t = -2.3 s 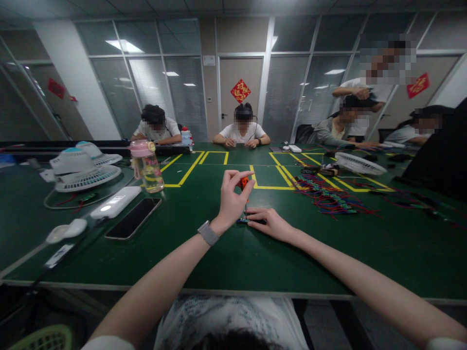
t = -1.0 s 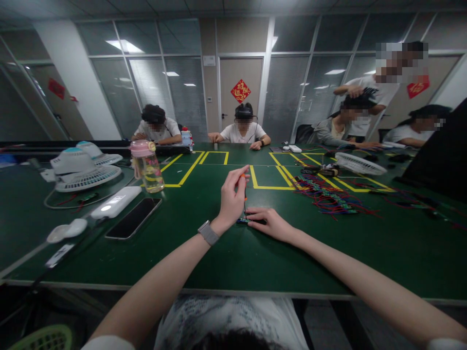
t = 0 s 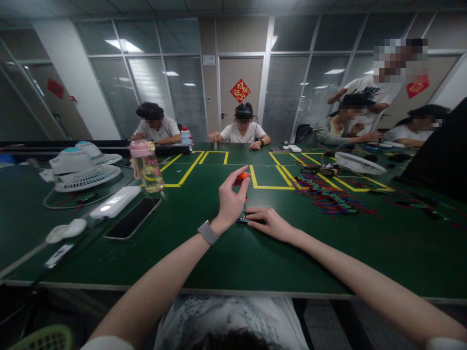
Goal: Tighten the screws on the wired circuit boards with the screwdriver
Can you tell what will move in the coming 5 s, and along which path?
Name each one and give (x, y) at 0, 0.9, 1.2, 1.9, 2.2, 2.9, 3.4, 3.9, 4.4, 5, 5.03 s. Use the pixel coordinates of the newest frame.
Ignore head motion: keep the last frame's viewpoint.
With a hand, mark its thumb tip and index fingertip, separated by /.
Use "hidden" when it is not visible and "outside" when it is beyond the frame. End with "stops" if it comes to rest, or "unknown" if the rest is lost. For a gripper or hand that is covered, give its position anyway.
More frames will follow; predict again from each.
orange-handled screwdriver: (244, 187) (244, 186) (245, 187) (246, 186) (246, 187) (236, 182) (241, 210) (243, 210) (236, 198) stops
small wired circuit board: (243, 220) (244, 220) (243, 220) (244, 221) (244, 221) (244, 221) (246, 221) (247, 221) (252, 222) (256, 228) (261, 229)
left hand: (249, 179)/(250, 169) (250, 180)/(251, 172) (245, 178)/(250, 167) (250, 180)/(253, 172) (247, 179)/(251, 170) (247, 181)/(249, 182) (242, 224)/(243, 220) (243, 226)/(243, 217) (251, 213)/(247, 201) (245, 193)/(242, 194) (245, 194)/(242, 195)
right hand: (248, 225)/(242, 220) (249, 225)/(242, 219) (249, 225)/(242, 219) (251, 223)/(247, 216) (253, 223)/(248, 223) (252, 223)/(246, 224) (250, 221)/(247, 223) (251, 221)/(248, 224) (253, 215)/(254, 219) (263, 225)/(265, 230) (267, 227)/(270, 232)

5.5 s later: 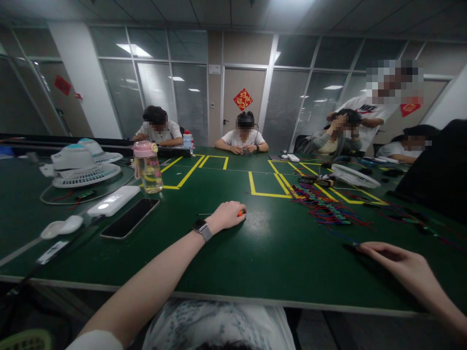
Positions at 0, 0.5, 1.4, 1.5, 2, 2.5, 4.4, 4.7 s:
small wired circuit board: (353, 245) (353, 245) (351, 246) (350, 244) (345, 228) (343, 225) hidden hidden
right hand: (362, 249)/(360, 249) (364, 252)/(364, 250) (360, 254)/(355, 254) (361, 253)/(355, 250) (351, 237)/(346, 228) (347, 235)/(342, 224) (293, 184)/(295, 183) unknown

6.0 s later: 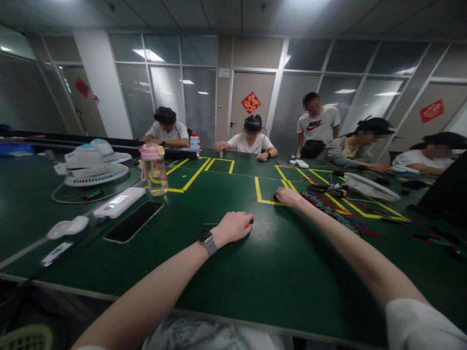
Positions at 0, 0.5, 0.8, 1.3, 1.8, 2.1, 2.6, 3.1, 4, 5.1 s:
small wired circuit board: (277, 196) (268, 197) (265, 200) (281, 197) (279, 197) (278, 195) (281, 194) (280, 193) (280, 193) (284, 195)
right hand: (277, 195)/(278, 198) (266, 194)/(268, 190) (263, 196)/(265, 193) (283, 197)/(280, 194) (280, 196)/(277, 194) (279, 195)/(276, 195) (281, 190)/(280, 192) (281, 192)/(282, 194) (281, 194)/(281, 198) (287, 194)/(286, 196)

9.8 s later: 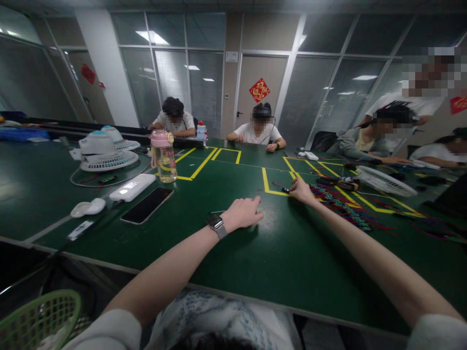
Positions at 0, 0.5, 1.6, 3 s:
orange-handled screwdriver: (248, 211) (251, 180) (262, 195) (260, 192)
small wired circuit board: (286, 191) (256, 230) stops
left hand: (262, 212)/(259, 203) (256, 168)/(255, 161) (270, 190)/(270, 181) (269, 191)/(266, 174)
right hand: (291, 192)/(289, 183) (262, 234)/(263, 220) (260, 234)/(261, 223) (260, 234)/(258, 235)

